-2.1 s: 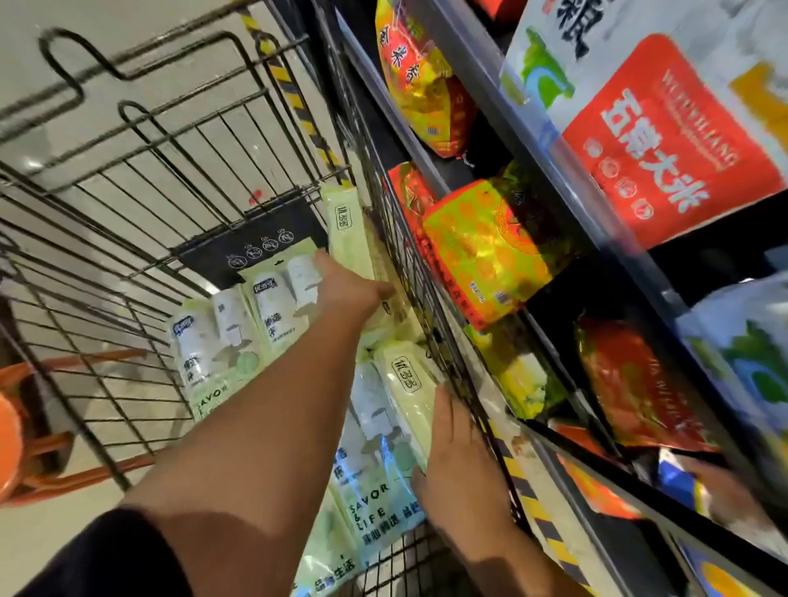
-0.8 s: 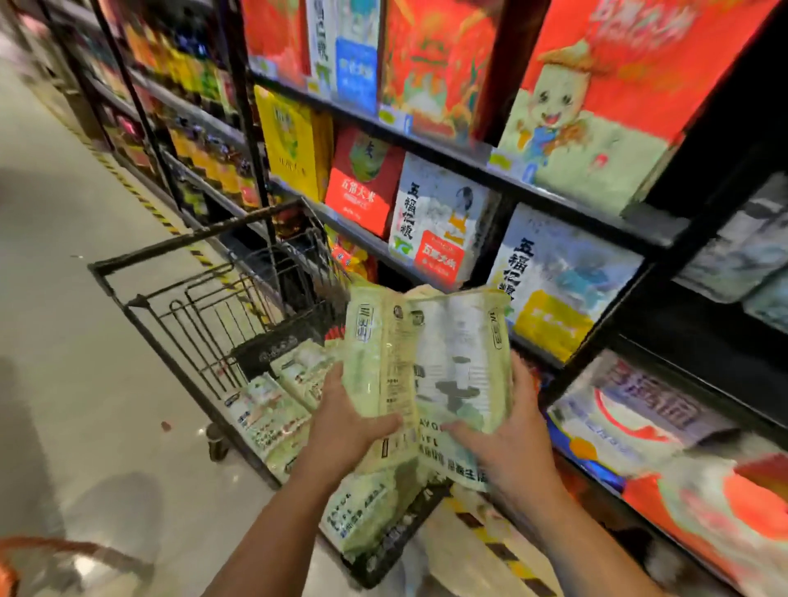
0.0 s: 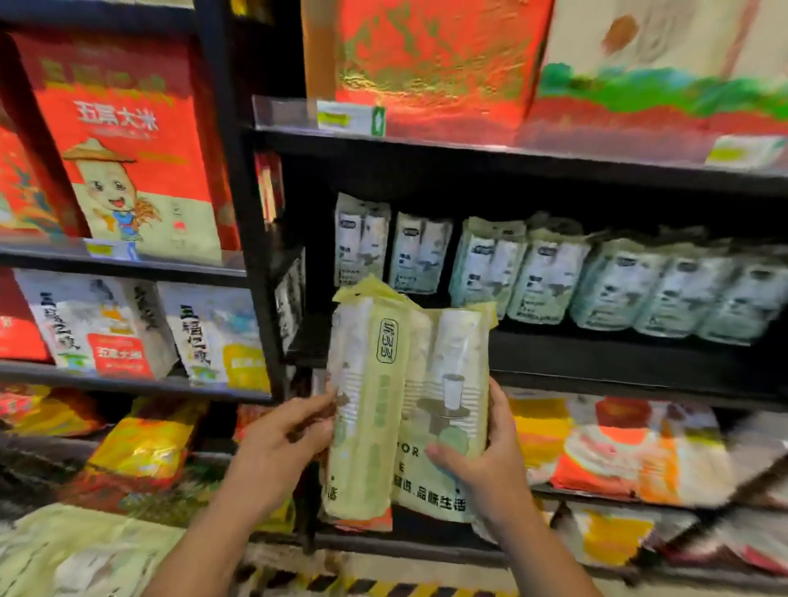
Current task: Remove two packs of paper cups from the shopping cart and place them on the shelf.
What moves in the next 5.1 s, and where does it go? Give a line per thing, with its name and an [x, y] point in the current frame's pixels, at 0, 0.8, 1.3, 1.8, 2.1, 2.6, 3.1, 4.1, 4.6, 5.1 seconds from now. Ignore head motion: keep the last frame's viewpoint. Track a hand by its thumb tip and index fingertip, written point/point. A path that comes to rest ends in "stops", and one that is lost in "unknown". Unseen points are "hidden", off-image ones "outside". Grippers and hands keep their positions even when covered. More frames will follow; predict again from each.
green pack of paper cups: [367, 400] [408, 362] [384, 303] [351, 289] [357, 282] [359, 277] [358, 273] [350, 276] stops
green pack of paper cups: [446, 406] [553, 354] [459, 276] [428, 272] [424, 261] [423, 258] [419, 255] [429, 259] [429, 259] hidden
left hand: [332, 426]/[342, 396] [433, 362]/[418, 360] [384, 314]/[375, 297] [362, 299]/[343, 288] [360, 297]/[347, 285] [358, 294]/[344, 287] [356, 287]/[342, 287] [377, 381]/[353, 366] [322, 525]/[291, 510] outside
right hand: [426, 454]/[477, 377] [515, 412]/[544, 355] [445, 328]/[475, 285] [427, 327]/[446, 300] [429, 315]/[436, 316] [420, 304]/[440, 298] [420, 304]/[441, 297] [476, 377]/[477, 362] [425, 455]/[420, 443] [225, 551]/[220, 524]

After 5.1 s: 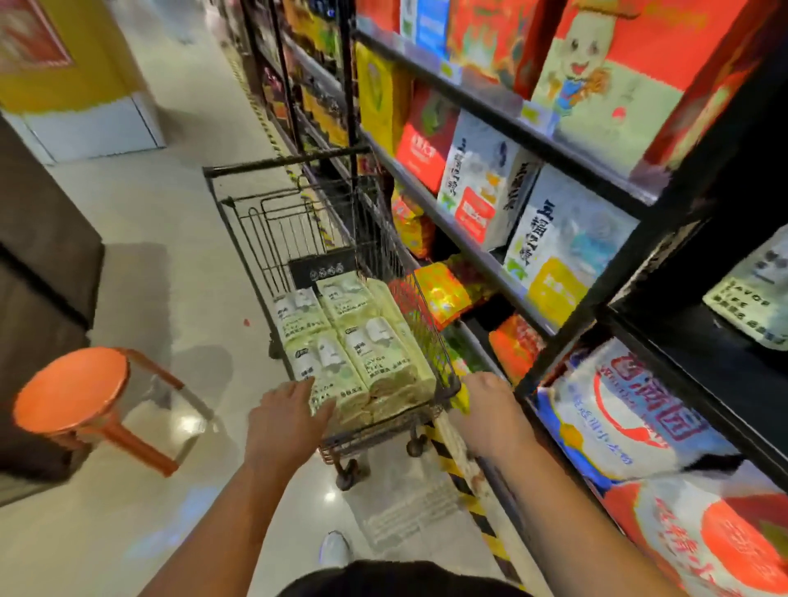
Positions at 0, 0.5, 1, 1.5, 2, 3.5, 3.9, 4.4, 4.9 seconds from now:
green pack of paper cups: [299, 313] [299, 313] [299, 313] [299, 313] [298, 310] [304, 241] [323, 232] [460, 273] outside
green pack of paper cups: [346, 299] [346, 299] [346, 299] [346, 299] [346, 297] [370, 246] [422, 254] [530, 339] outside
left hand: [333, 396]/[313, 377] [269, 360]/[256, 350] [284, 339]/[273, 331] [311, 313]/[294, 308] [305, 316]/[268, 321] [319, 270]/[292, 264] [323, 294]/[307, 261] [452, 353]/[449, 287] outside
right hand: [456, 411]/[464, 390] [359, 355]/[371, 327] [353, 318]/[358, 303] [366, 300]/[370, 295] [346, 305]/[370, 293] [371, 282]/[388, 253] [402, 310]/[425, 276] [531, 378]/[571, 349] outside

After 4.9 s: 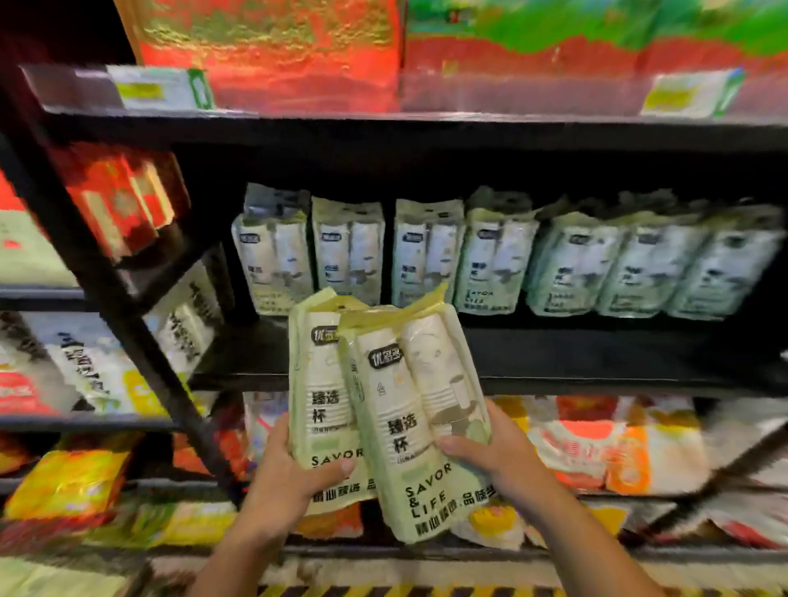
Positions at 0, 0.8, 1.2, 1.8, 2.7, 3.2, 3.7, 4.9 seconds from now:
green pack of paper cups: [325, 400] [605, 327] [632, 292] [674, 280] [672, 271] [688, 273] [688, 273] hidden
green pack of paper cups: [419, 418] [703, 363] [715, 333] [751, 311] [732, 293] [728, 290] [728, 290] hidden
left hand: [357, 473]/[327, 421] [593, 387]/[565, 346] [623, 347]/[597, 310] [654, 337]/[642, 324] [637, 327]/[620, 324] [638, 340]/[616, 335] [624, 445]/[576, 424] outside
right hand: [438, 447]/[447, 406] [709, 383]/[716, 370] [712, 350]/[737, 342] [753, 335]/[775, 324] [747, 315]/[752, 313] [734, 355]/[737, 345] [669, 425]/[647, 401] outside

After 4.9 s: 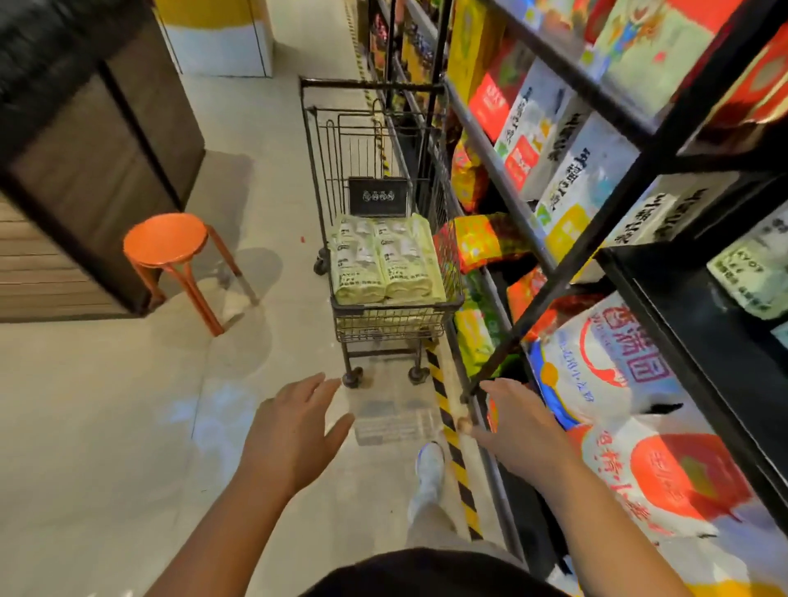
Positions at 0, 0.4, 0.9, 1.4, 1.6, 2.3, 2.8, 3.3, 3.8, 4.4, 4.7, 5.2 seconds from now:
green pack of paper cups: [357, 268] [357, 268] [357, 268] [357, 268] [357, 268] [357, 271] [376, 259] [380, 220] [369, 155] [418, 233] [469, 286] outside
green pack of paper cups: [403, 265] [403, 265] [403, 265] [403, 265] [403, 265] [401, 261] [410, 254] [426, 218] [430, 171] [465, 257] [511, 342] outside
left hand: [351, 411]/[338, 373] [348, 295]/[330, 277] [369, 253]/[356, 245] [365, 246]/[357, 237] [358, 262]/[349, 250] [369, 265]/[332, 262] [385, 260]/[357, 249] [390, 224]/[364, 213] [373, 163]/[353, 138] [398, 237]/[400, 207] [442, 284]/[458, 246] outside/[691, 581]
right hand: [472, 426]/[479, 386] [435, 292]/[435, 266] [433, 255]/[433, 236] [414, 255]/[416, 249] [402, 262]/[414, 261] [396, 267]/[427, 265] [407, 264]/[433, 262] [422, 232]/[445, 228] [410, 195]/[448, 184] [426, 287]/[483, 291] [459, 350]/[531, 384] outside

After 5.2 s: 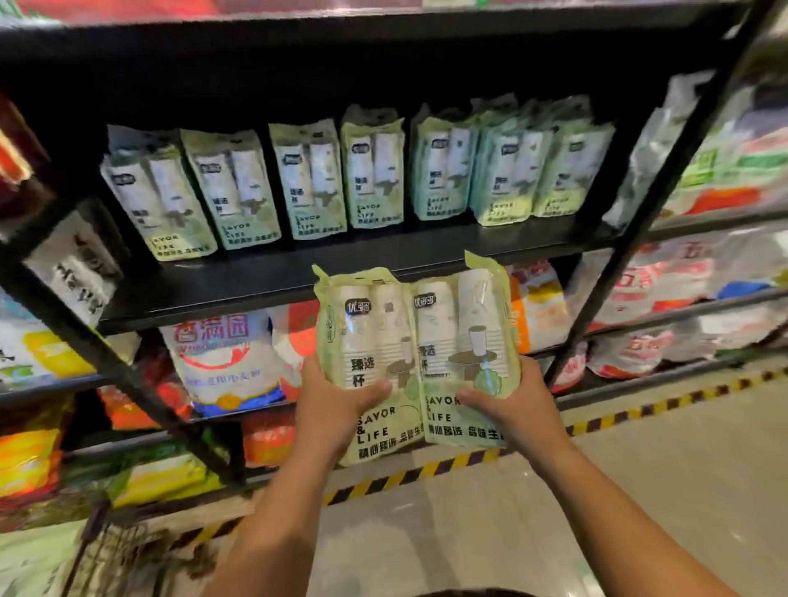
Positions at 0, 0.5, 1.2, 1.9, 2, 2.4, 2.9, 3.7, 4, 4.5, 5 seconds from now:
green pack of paper cups: [369, 363] [436, 295] [382, 219] [369, 208] [369, 208] [364, 211] [364, 211] [364, 211] hidden hidden hidden
green pack of paper cups: [465, 353] [536, 281] [450, 188] [454, 181] [454, 181] [455, 177] [455, 177] hidden hidden hidden hidden
left hand: [388, 388]/[338, 354] [463, 314]/[425, 279] [394, 235]/[370, 206] [378, 219]/[370, 213] [378, 218]/[370, 209] [375, 229]/[355, 222] [396, 293]/[373, 290] [187, 527]/[133, 545] outside outside outside
right hand: [452, 397]/[492, 360] [526, 321]/[560, 295] [447, 222]/[471, 200] [457, 217]/[470, 208] [457, 216]/[471, 210] [473, 223]/[476, 212] [473, 260]/[463, 250] [294, 393]/[258, 381] [197, 450]/[162, 430] [38, 545]/[3, 532] outside

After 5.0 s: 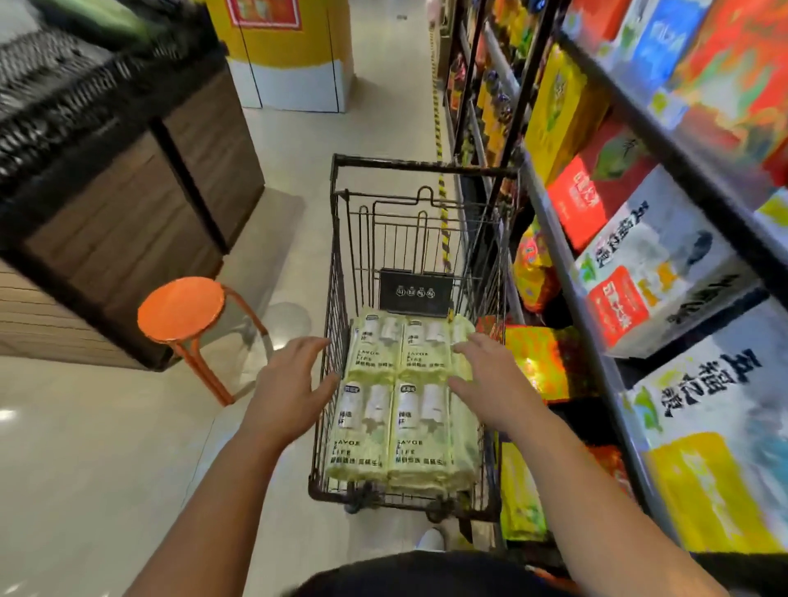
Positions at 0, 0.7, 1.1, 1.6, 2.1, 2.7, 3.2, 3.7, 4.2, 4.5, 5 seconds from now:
green pack of paper cups: [377, 342] [377, 342] [377, 342] [375, 337] [383, 328] [394, 296] [454, 259] [472, 300] [542, 522] outside hidden
green pack of paper cups: [425, 346] [425, 346] [425, 346] [423, 342] [424, 341] [462, 302] [552, 280] [573, 380] outside outside hidden
left hand: [334, 377]/[326, 342] [380, 328]/[374, 310] [375, 346]/[357, 334] [387, 347]/[351, 348] [387, 347]/[360, 333] [405, 328]/[372, 308] [470, 303]/[427, 272] [452, 360]/[431, 304] outside/[493, 495] outside unknown
right hand: [447, 381]/[454, 346] [436, 330]/[442, 316] [418, 349]/[439, 343] [411, 350]/[452, 347] [416, 345]/[449, 349] [455, 330]/[488, 312] [546, 323]/[580, 294] [517, 416]/[599, 408] outside outside unknown

